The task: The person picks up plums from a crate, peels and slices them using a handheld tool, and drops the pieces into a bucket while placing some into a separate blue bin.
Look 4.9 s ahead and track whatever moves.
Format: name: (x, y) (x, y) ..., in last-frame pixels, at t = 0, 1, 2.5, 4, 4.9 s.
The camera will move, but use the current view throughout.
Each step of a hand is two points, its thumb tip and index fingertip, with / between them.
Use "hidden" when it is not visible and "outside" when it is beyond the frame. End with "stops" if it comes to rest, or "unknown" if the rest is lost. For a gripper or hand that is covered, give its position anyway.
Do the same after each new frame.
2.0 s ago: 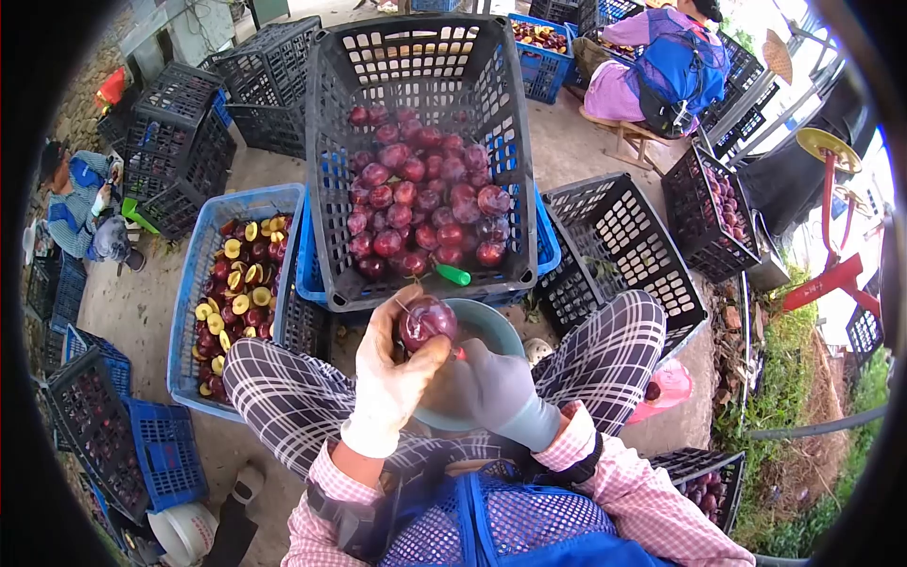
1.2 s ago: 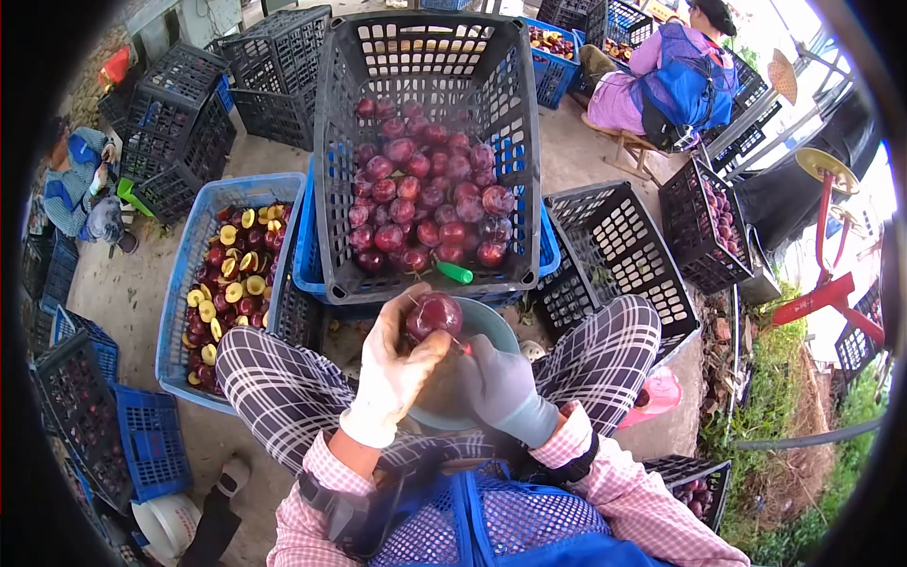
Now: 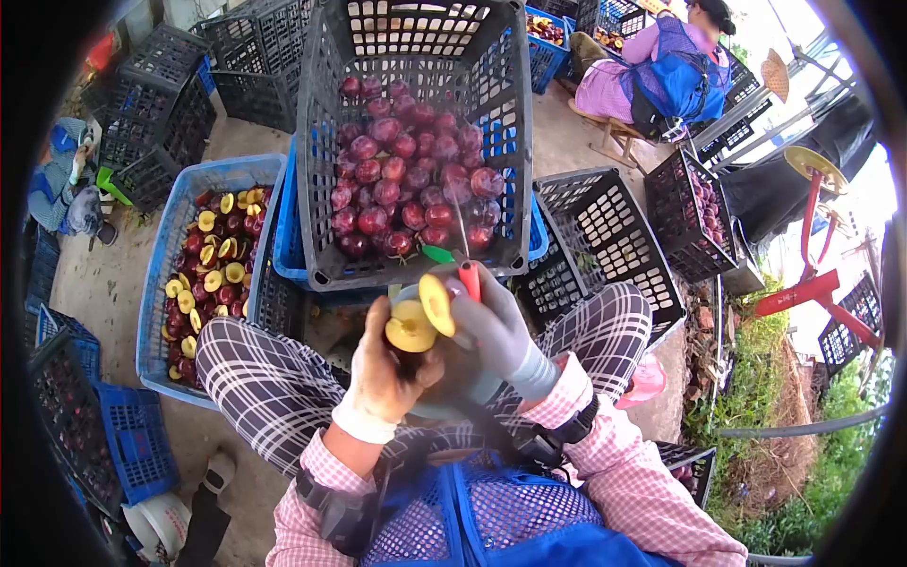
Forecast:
red-handled knife: (468, 266) (389, 248) (347, 237) stops
green-handled pitting tool: (435, 254) (435, 254) (433, 361) hidden (444, 371)
dark red plum: (410, 327) (345, 282) (387, 354) (382, 330) (405, 318)
left hand: (376, 301)/(427, 312) (338, 279)/(341, 263) (329, 311)/(399, 320) (366, 307)/(395, 327) (417, 298)/(420, 325)
right hand: (452, 297)/(439, 284) (373, 271)/(388, 249) (427, 380)/(441, 350) (423, 351)/(421, 333) (429, 350)/(441, 388)

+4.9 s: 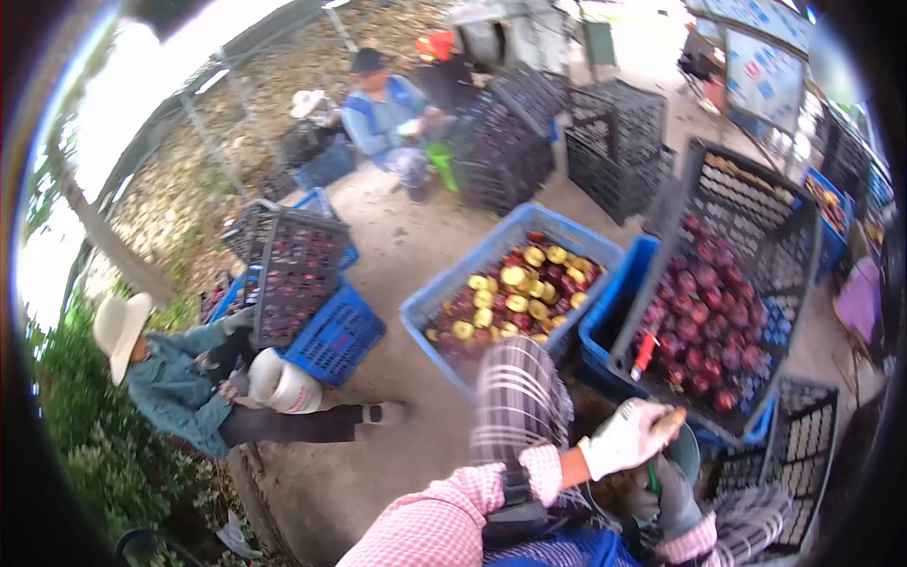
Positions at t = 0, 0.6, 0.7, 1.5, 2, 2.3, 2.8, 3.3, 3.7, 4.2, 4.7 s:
red-handled knife: (646, 346) (646, 346) (646, 346) (652, 339) (655, 335) (695, 367) (663, 436) (687, 439) (704, 431) (679, 459) (685, 461)
green-handled pitting tool: (653, 475) (659, 464) (660, 464) (700, 383) (708, 394) stops
dark red plum: (666, 424) (616, 330) hidden hidden hidden hidden hidden hidden hidden hidden hidden
dark red plum: hidden hidden hidden (694, 323) (614, 353) (635, 373) (659, 422) (658, 426) (682, 432) (679, 418) (684, 435)
left hand: (684, 416)/(669, 434) (621, 298)/(628, 307) (611, 278)/(606, 258) (691, 310)/(699, 307) (599, 322)/(631, 337) (624, 339)/(650, 365) (658, 386)/(674, 415) (661, 384)/(677, 417) (670, 419)/(687, 418) (673, 420)/(679, 397) (675, 420)/(683, 413)
right hand: (661, 454)/(646, 483) (665, 469)/(675, 467) (670, 464)/(680, 462) (713, 389)/(718, 380) (643, 356)/(645, 351) (692, 400)/(697, 372) (659, 450)/(669, 449) (677, 460)/(669, 453) (665, 448)/(710, 410) (671, 474)/(682, 468) (675, 465)/(689, 450)

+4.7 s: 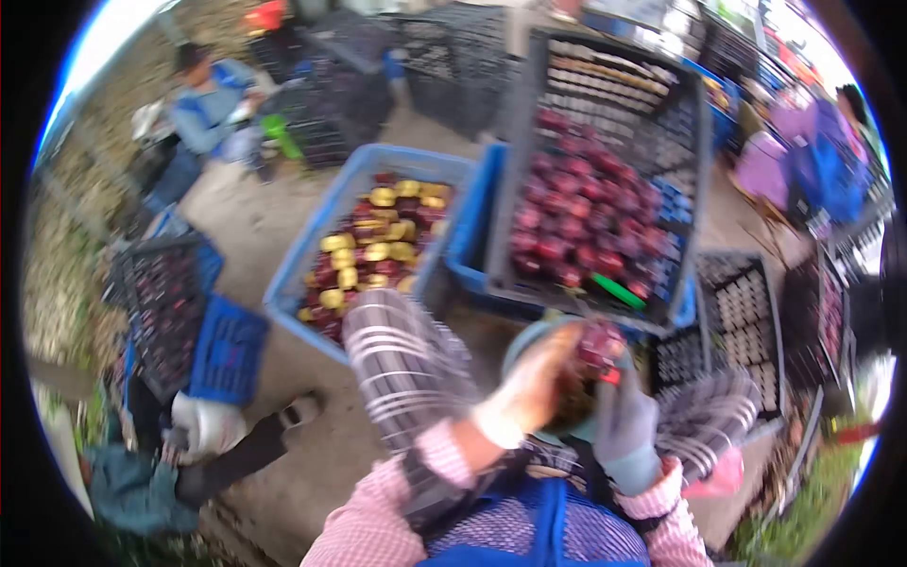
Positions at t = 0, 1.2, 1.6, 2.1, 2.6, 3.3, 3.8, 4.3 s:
red-handled knife: (611, 374) (600, 375) (595, 377) (602, 379) (621, 327) (623, 317) (625, 310) (585, 258)
dark red plum: (598, 347) (588, 340) (584, 342) (560, 333) (594, 362) (598, 337) (595, 322) (512, 292)
yellow-fleshed plum half: hidden hidden hidden hidden hidden (551, 340) (393, 214) hidden
left hand: (581, 334)/(589, 322) (584, 340)/(596, 324) (571, 335)/(593, 325) (570, 340)/(571, 316) (600, 378)/(603, 337) (535, 304)/(569, 324) (411, 215)/(385, 190) (518, 291)/(519, 281)
right hand: (600, 383)/(611, 360) (599, 381)/(604, 368) (592, 383)/(601, 374) (598, 385)/(603, 380) (609, 344)/(597, 337) (625, 325)/(606, 331) (611, 324)/(601, 309) (574, 264)/(570, 260)

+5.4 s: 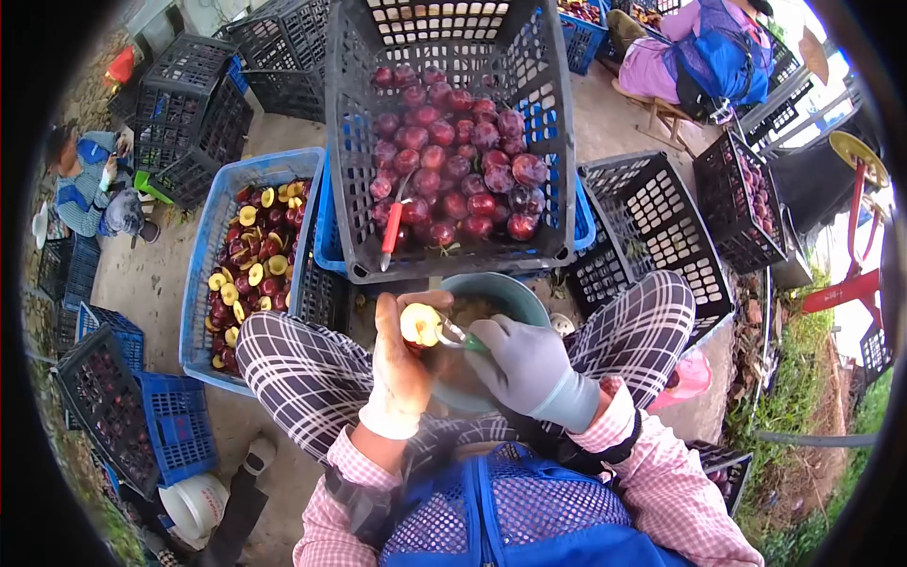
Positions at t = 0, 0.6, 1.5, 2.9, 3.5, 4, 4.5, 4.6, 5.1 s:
red-handled knife: (393, 224) (393, 224) (393, 224) (587, 175) (544, 199) (515, 226) (511, 311) (591, 279) (488, 339)
green-handled pitting tool: (469, 340) (474, 356) (497, 400) (492, 241) stops
dark red plum: (419, 325) (449, 349) (452, 333) hidden hidden hidden hidden hidden hidden
dark red plum: hidden hidden hidden hidden (488, 131) (487, 238) (411, 265) (417, 278) (474, 320)
left hand: (376, 293)/(439, 300) (413, 311)/(457, 332) (418, 288)/(464, 311) (495, 133)/(482, 112) (501, 140)/(484, 115) (464, 214)/(491, 212) (387, 248)/(416, 249) (382, 253)/(428, 254) (431, 287)/(486, 287)
right hand: (476, 355)/(476, 334) (483, 370)/(493, 345) (484, 381)/(483, 400) (586, 151)/(568, 162) (552, 192)/(536, 194) (515, 242)/(528, 217) (505, 335)/(517, 310) (579, 289)/(592, 277) (496, 365)/(509, 345)

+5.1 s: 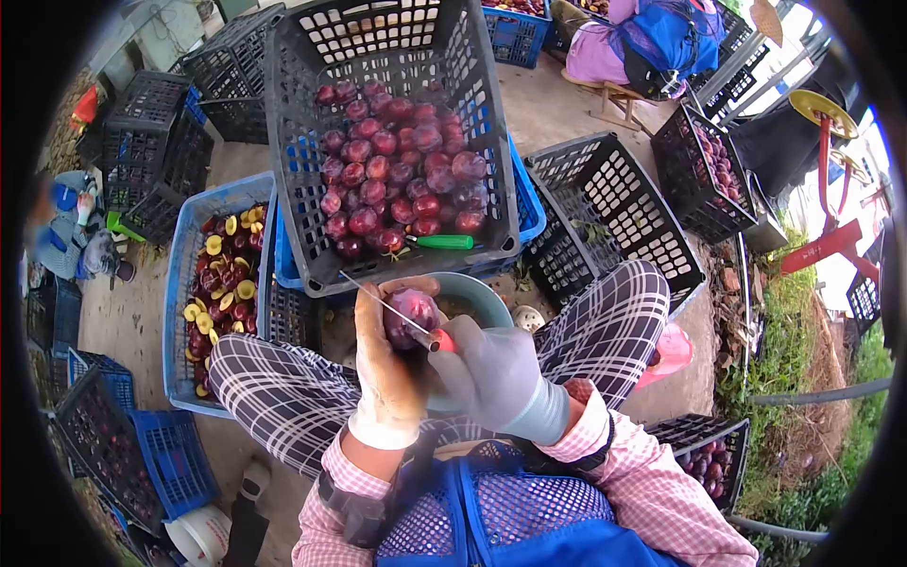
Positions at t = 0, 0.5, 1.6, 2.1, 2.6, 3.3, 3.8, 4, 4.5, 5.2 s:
red-handled knife: (432, 336) (411, 322) (436, 334) (431, 344) (426, 328) (433, 338) (438, 333) (442, 335) (474, 299) (435, 267)
dark red plum: (410, 318) (386, 321) (369, 299) (384, 303) (387, 300) (405, 312) (408, 310) (404, 308) (387, 304) (399, 333)
left hand: (362, 289)/(420, 285) (374, 313)/(382, 289) (334, 315)/(370, 277) (347, 323)/(379, 269) (393, 307)/(419, 293) (391, 316)/(400, 285) (375, 311)/(422, 295) (408, 318)/(397, 281) (387, 321)/(378, 277) (375, 309)/(414, 304)
right hand: (434, 359)/(446, 338) (404, 348)/(409, 328) (444, 354)/(441, 334) (432, 365)/(453, 357) (429, 347)/(442, 335) (434, 353)/(457, 350) (437, 350)/(456, 342) (438, 348)/(460, 346) (453, 327)/(456, 315) (424, 302)/(412, 291)

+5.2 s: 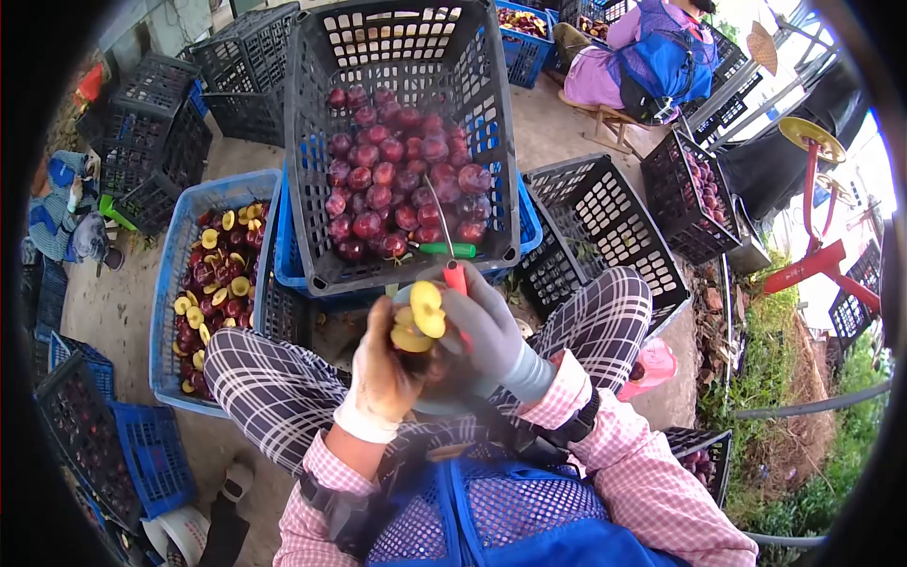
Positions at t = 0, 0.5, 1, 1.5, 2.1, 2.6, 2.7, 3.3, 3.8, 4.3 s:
red-handled knife: (452, 266) (445, 269) (363, 191) (363, 228) stops
green-handled pitting tool: (444, 248) (444, 248) (444, 248) (416, 233) (414, 342) (415, 349) (417, 352) (418, 372) (434, 341) (444, 223)
dark red plum: (410, 330) (371, 321) (347, 323) (352, 317) (381, 327) (390, 334) (390, 335) (391, 339) (325, 297) hidden
yellow-fleshed plum half: (427, 308) (420, 278) hidden hidden hidden hidden hidden hidden hidden hidden
left hand: (388, 306)/(425, 303) (366, 309)/(377, 296) (333, 307)/(355, 308) (326, 299)/(362, 296) (353, 300)/(391, 301) (362, 306)/(397, 314) (363, 306)/(395, 317) (363, 303)/(392, 321) (277, 270)/(317, 266) (382, 240)/(373, 226)
right hand: (441, 299)/(427, 288) (438, 268)/(424, 266) (351, 204)/(352, 210) (439, 239)/(447, 234) (430, 356)/(437, 347) (413, 371)/(418, 357) (412, 371)/(413, 357) (408, 362)/(415, 394) (444, 355)/(454, 346) (445, 245)/(448, 238)

